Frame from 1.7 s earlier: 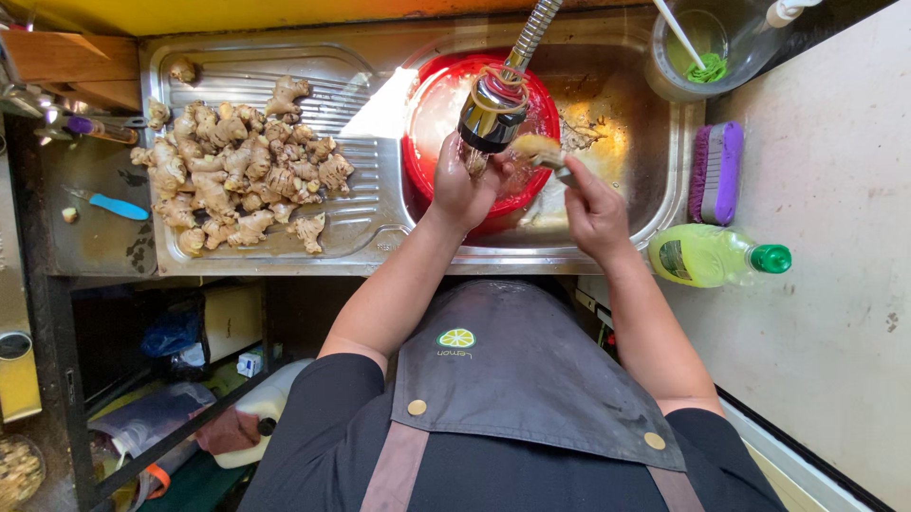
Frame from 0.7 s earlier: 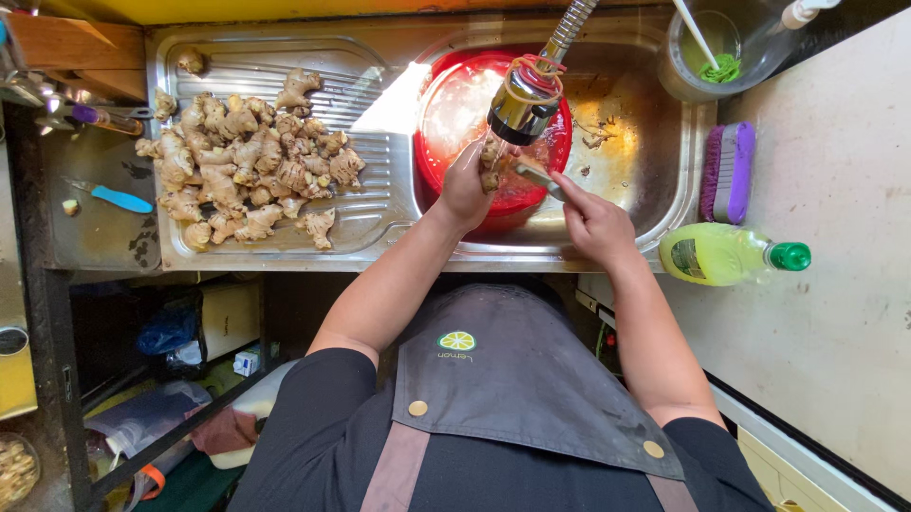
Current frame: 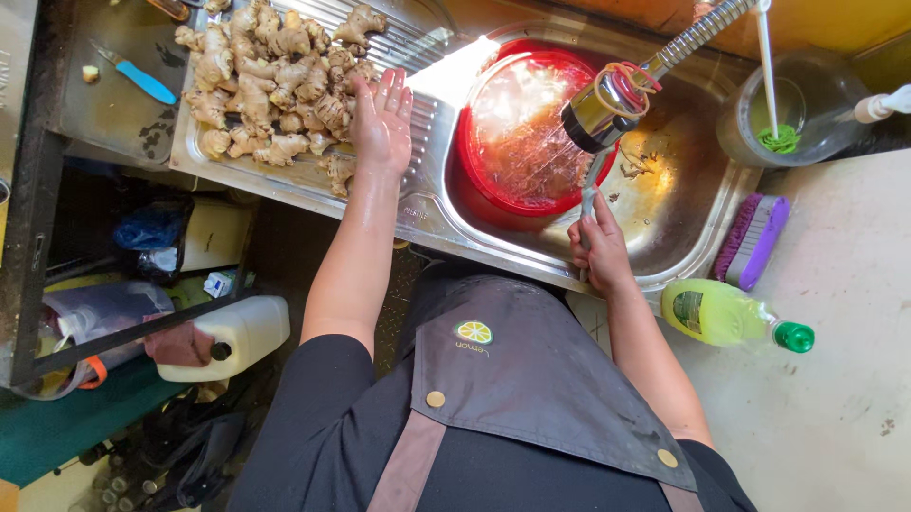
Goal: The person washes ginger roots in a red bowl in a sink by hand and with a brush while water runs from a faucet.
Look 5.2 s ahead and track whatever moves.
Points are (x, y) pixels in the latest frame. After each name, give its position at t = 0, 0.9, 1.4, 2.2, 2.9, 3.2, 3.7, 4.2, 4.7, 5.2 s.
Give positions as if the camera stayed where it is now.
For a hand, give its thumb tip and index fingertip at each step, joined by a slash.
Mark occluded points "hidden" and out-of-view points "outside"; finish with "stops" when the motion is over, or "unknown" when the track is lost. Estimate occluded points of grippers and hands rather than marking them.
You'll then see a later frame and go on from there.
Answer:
grey-handled scrub brush: (591, 185) (641, 203) (627, 194) (608, 184) (630, 188) (638, 191) (611, 185) (650, 193) (616, 179) (557, 204)
thick ginger root: hidden hidden hidden (546, 168) (551, 178) (548, 188) (559, 208) (552, 173) (552, 174) (546, 154)
left hand: (351, 82)/(375, 75) (531, 188)/(539, 156) (539, 233)/(561, 191) (572, 136)/(591, 143) (564, 178)/(574, 171) (560, 205)/(574, 159) (569, 222)/(574, 193) (575, 165)/(584, 163) (575, 152)/(593, 130) (538, 129)/(555, 121)
right hand: (585, 219)/(593, 187) (623, 230)/(642, 205) (612, 228)/(625, 203) (602, 227)/(619, 188) (627, 230)/(639, 194) (625, 221)/(640, 190) (580, 195)/(587, 185) (624, 220)/(636, 216) (612, 206)/(610, 201) (558, 218)/(569, 172)

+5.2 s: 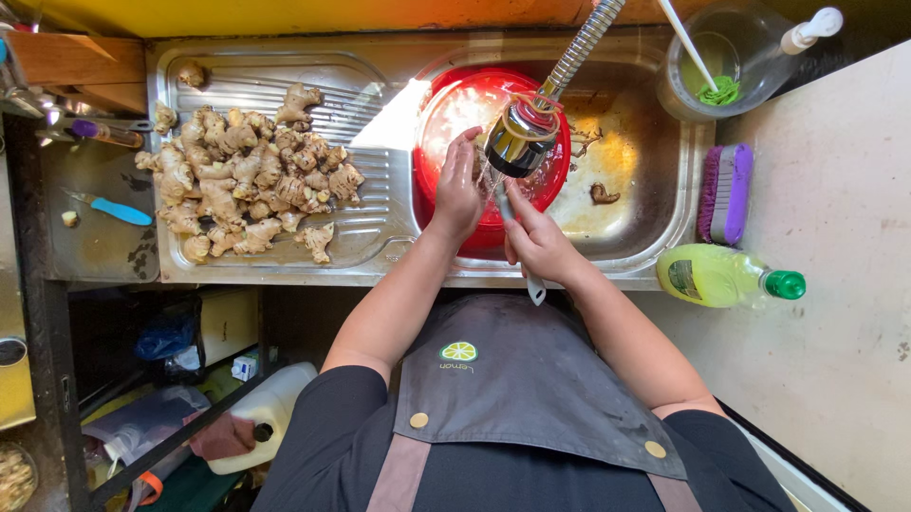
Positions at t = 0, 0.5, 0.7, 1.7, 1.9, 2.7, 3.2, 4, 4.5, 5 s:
grey-handled scrub brush: (505, 208) (515, 200) (522, 192) (515, 218) (527, 192) (550, 180) (524, 194) (531, 174) (564, 174) (560, 177)
thick ginger root: (481, 165) (488, 177) (489, 176) (486, 179) (505, 193) (490, 182) (493, 182) (506, 176) (485, 181) (478, 164)
left hand: (464, 146)/(479, 133) (493, 158)/(492, 137) (499, 164)/(502, 141) (464, 149)/(483, 143) (508, 172)/(525, 168) (487, 156)/(498, 139) (513, 172)/(516, 162) (497, 164)/(510, 158) (483, 171)/(495, 153) (481, 160)/(484, 142)
right hand: (510, 220)/(506, 175) (525, 218)/(522, 173) (525, 216)/(524, 168) (522, 240)/(519, 191) (526, 209)/(534, 158) (556, 198)/(555, 179) (535, 210)/(537, 206) (532, 197)/(523, 206) (574, 188)/(580, 191) (561, 195)/(554, 185)

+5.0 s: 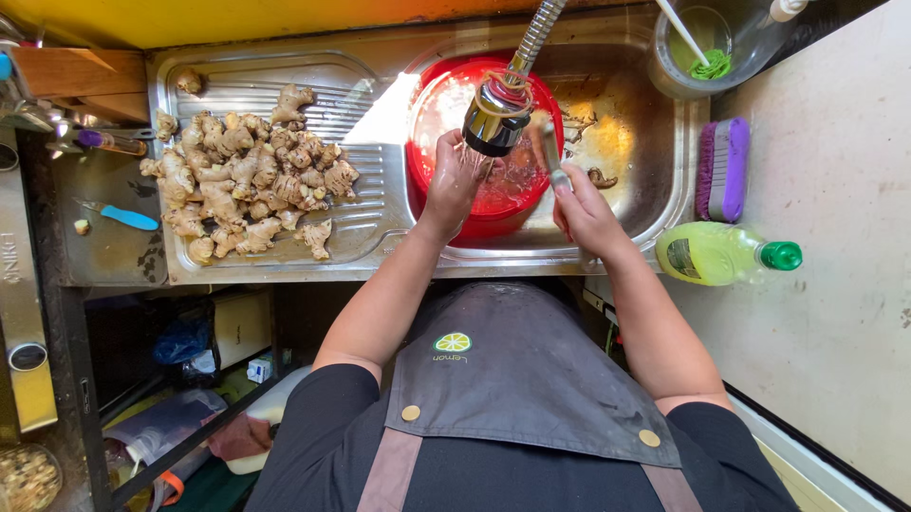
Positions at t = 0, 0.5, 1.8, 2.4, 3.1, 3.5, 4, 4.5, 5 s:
grey-handled scrub brush: (555, 166) (507, 195) (502, 202) (491, 177) (502, 164) (525, 155) (569, 103) (490, 130) (477, 115)
thick ginger root: (471, 156) (482, 168) (478, 174) (467, 157) (475, 139) (493, 129) (507, 148) (486, 147) (478, 150)
left hand: (473, 151)/(476, 133) (477, 152)/(491, 130) (479, 129)/(497, 115) (440, 116)/(480, 119) (460, 118)/(476, 120) (477, 107)/(493, 109) (527, 136)/(525, 109) (502, 156)/(490, 130) (477, 144)/(482, 132)
right hand: (556, 184)/(550, 175) (515, 210)/(517, 148) (506, 221)/(504, 160) (494, 195)/(498, 152) (522, 179)/(521, 157) (540, 168)/(541, 152) (535, 127)/(533, 116) (531, 149)/(527, 140) (509, 144)/(507, 132)

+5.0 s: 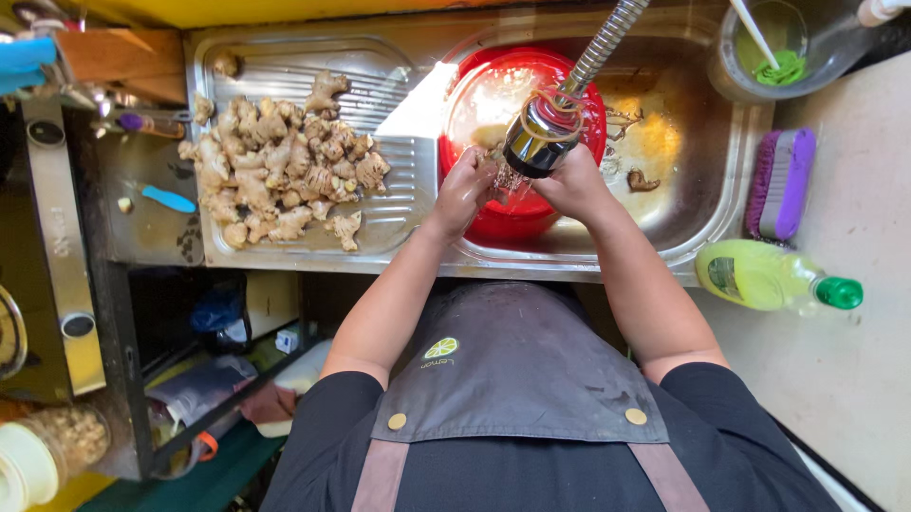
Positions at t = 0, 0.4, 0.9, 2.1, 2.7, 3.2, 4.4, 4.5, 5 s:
grey-handled scrub brush: (492, 139) (493, 170) (504, 172) (527, 124) (531, 160) (534, 188) (586, 159) (582, 164) (589, 176)
thick ginger root: (494, 171) (476, 173) (482, 168) (495, 168) (481, 177) (498, 187) (485, 157) (496, 150) (518, 166)
left hand: (492, 166)/(500, 152) (478, 168)/(488, 157) (473, 135)/(498, 138) (491, 169)/(497, 151) (471, 154)/(490, 159) (486, 163)/(508, 174) (504, 171)/(498, 137) (511, 171)/(507, 133) (534, 189)/(523, 151)
right hand: (524, 170)/(522, 158) (511, 187)/(514, 183) (521, 199)/(525, 190) (537, 152)/(538, 140) (571, 174)/(573, 179) (548, 198)/(551, 193) (580, 168)/(584, 167) (571, 177)/(571, 173) (586, 194)/(579, 198)

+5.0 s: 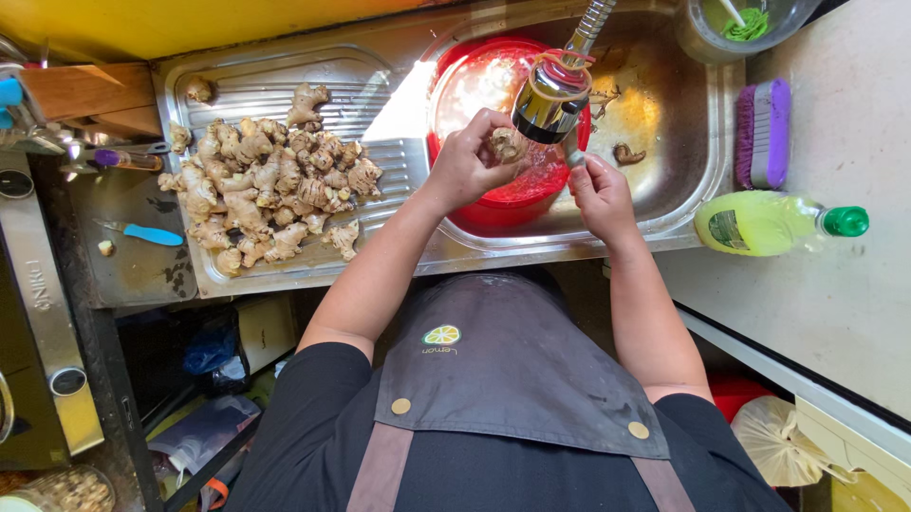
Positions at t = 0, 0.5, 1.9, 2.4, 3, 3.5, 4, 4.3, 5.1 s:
grey-handled scrub brush: (572, 149) (553, 159) (498, 91) (597, 157) (536, 76) (495, 110) (485, 147) (548, 164) (513, 212)
thick ginger root: (504, 146) (509, 157) (202, 141) hidden hidden hidden hidden hidden hidden
small dark curved ginger piece: (628, 155) (628, 155) hidden hidden (522, 182) (485, 162) (482, 169) (475, 163) hidden
left hand: (524, 167)/(507, 131) (522, 175)/(514, 138) (228, 192)/(198, 162) (281, 165)/(254, 143) (522, 163)/(519, 137) (478, 148)/(490, 147) (481, 138)/(499, 136) (467, 140)/(489, 125) (511, 153)/(496, 123)
right hand: (572, 168)/(565, 173) (571, 167)/(567, 149) (500, 133)/(496, 127) (597, 173)/(597, 160) (527, 162)/(524, 156) (550, 146)/(541, 140) (532, 178)/(528, 166) (544, 180)/(549, 144) (518, 227)/(506, 178)

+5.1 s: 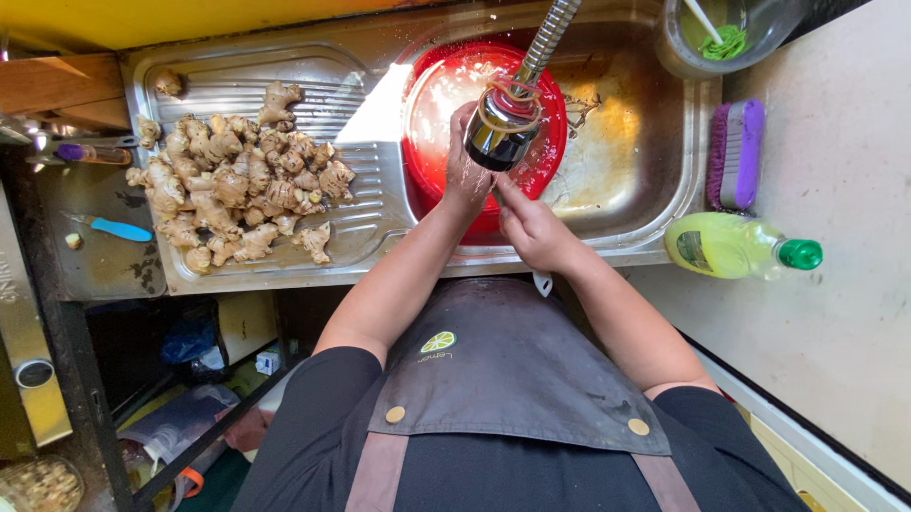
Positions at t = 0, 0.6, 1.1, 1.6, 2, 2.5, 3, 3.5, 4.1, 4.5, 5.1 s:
grey-handled scrub brush: (501, 199) (511, 182) (458, 128) (460, 95) (497, 47) (481, 77) (578, 90) (562, 115) (491, 80) (508, 97) (478, 57)
small dark curved ginger piece: hidden hidden (453, 125) (436, 110) (460, 113) (444, 112) hidden hidden hidden hidden hidden
left hand: (501, 141)/(487, 111) (502, 127)/(508, 115) (429, 95)/(459, 95) (410, 94)/(447, 96) (456, 108)/(463, 97) (454, 120)/(450, 112) (456, 96)/(464, 104) (481, 99)/(477, 117) (429, 74)/(450, 58) (497, 82)/(508, 60) (428, 101)/(448, 97)
right hand: (505, 214)/(495, 166) (515, 199)/(505, 149) (494, 184)/(472, 145) (503, 165)/(490, 126) (471, 122)/(476, 104) (469, 113)/(464, 87) (546, 120)/(558, 124) (551, 138)/(552, 132) (480, 90)/(477, 77) (508, 112)/(514, 51) (474, 89)/(473, 70)

